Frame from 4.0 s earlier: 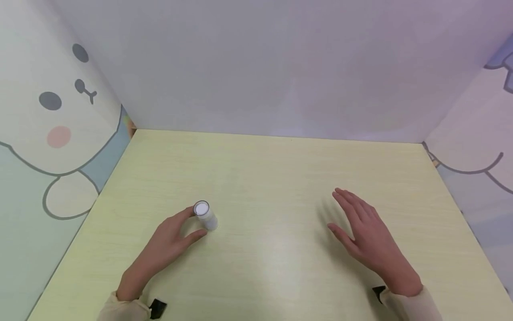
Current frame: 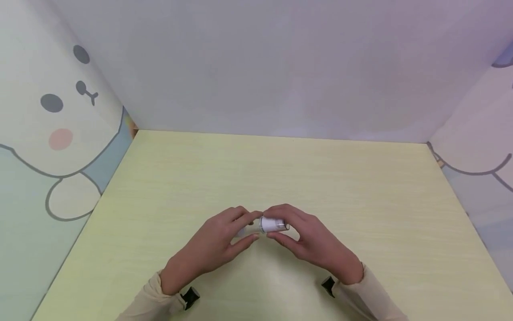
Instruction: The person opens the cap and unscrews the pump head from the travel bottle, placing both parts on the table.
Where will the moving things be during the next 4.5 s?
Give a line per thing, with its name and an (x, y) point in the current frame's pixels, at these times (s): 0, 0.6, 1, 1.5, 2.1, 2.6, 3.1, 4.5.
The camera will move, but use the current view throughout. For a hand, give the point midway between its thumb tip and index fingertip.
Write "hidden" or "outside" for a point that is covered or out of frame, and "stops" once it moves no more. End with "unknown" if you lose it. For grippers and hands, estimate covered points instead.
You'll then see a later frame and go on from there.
clear travel bottle body: (251, 228) (250, 230) (251, 228) (252, 231) (253, 230) (256, 229) (262, 228) (251, 220)
clear plastic cap: (277, 225) (276, 226) (279, 225) (278, 230) (278, 230) (282, 212) (289, 208) (301, 191)
white pump head: (273, 225) (272, 225) (274, 225) (274, 230) (275, 228) (278, 214) (284, 211) (273, 207)
left hand: (261, 232) (259, 232) (260, 232) (261, 237) (263, 235) (269, 231) (274, 228) (262, 223)
right hand: (266, 232) (266, 231) (267, 232) (269, 236) (270, 232) (282, 212) (288, 208) (304, 190)

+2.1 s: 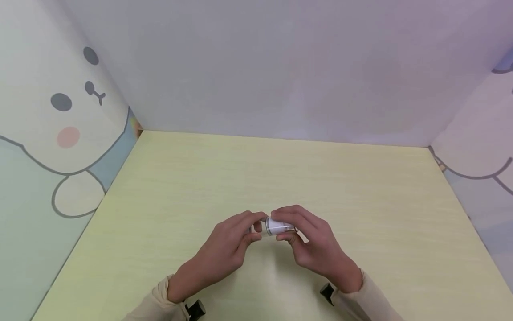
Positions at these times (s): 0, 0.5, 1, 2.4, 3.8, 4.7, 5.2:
clear travel bottle body: (256, 228) (259, 227) (265, 226) (254, 219) (254, 218) (255, 217) (259, 223)
clear plastic cap: (282, 226) (286, 209) (293, 205) (305, 189) (309, 184) stops
white pump head: (278, 226) (281, 213) (287, 210) (276, 206) (276, 205) (276, 204) (280, 210)
left hand: (266, 233) (272, 230) (277, 227) (265, 222) (265, 221) (266, 220) (270, 226)
right hand: (274, 229) (285, 211) (291, 207) (307, 190) (311, 187) (305, 191) (283, 215)

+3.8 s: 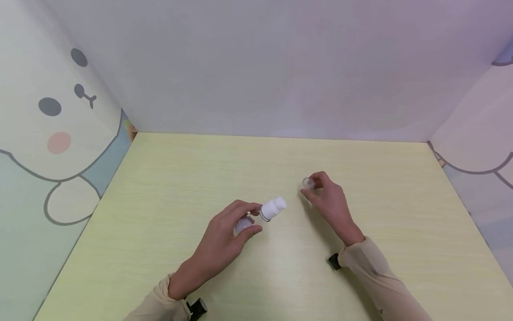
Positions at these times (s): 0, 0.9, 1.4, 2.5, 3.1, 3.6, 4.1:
clear travel bottle body: (252, 221) (253, 220) (256, 226) (261, 238) stops
white pump head: (274, 208) (274, 207) (278, 212) (287, 230) (282, 223) stops
left hand: (263, 224) (264, 223) (268, 228) (274, 242) (272, 241) stops
right hand: (309, 187) (303, 191) (281, 218) (280, 234) (276, 230) (278, 228) (278, 225)

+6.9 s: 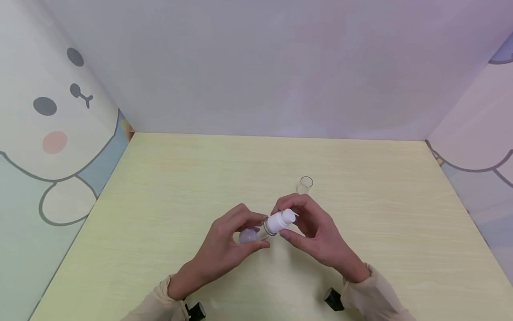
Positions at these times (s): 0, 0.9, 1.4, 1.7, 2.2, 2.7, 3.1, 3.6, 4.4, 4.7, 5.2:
clear travel bottle body: (254, 234) (254, 233) (254, 233) (254, 233) (254, 233) (254, 233) (253, 229) (242, 218) (239, 216) stops
white pump head: (281, 221) (281, 220) (280, 219) (279, 218) (282, 219) (286, 214) (293, 204) (280, 192) hidden hidden hidden
left hand: (269, 239) (269, 238) (268, 237) (267, 236) (269, 237) (268, 236) (264, 233) (252, 220) (248, 217) stops
right hand: (281, 224) (284, 223) (285, 218) (283, 217) (284, 221) (288, 214) (294, 205) (277, 196) (272, 194) stops

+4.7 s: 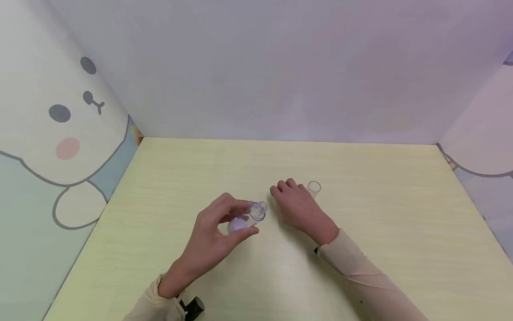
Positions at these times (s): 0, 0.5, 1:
clear travel bottle body: (247, 220) (246, 217) (254, 207)
left hand: (255, 222) (254, 220) (261, 210)
right hand: (280, 200) (276, 198) (294, 204)

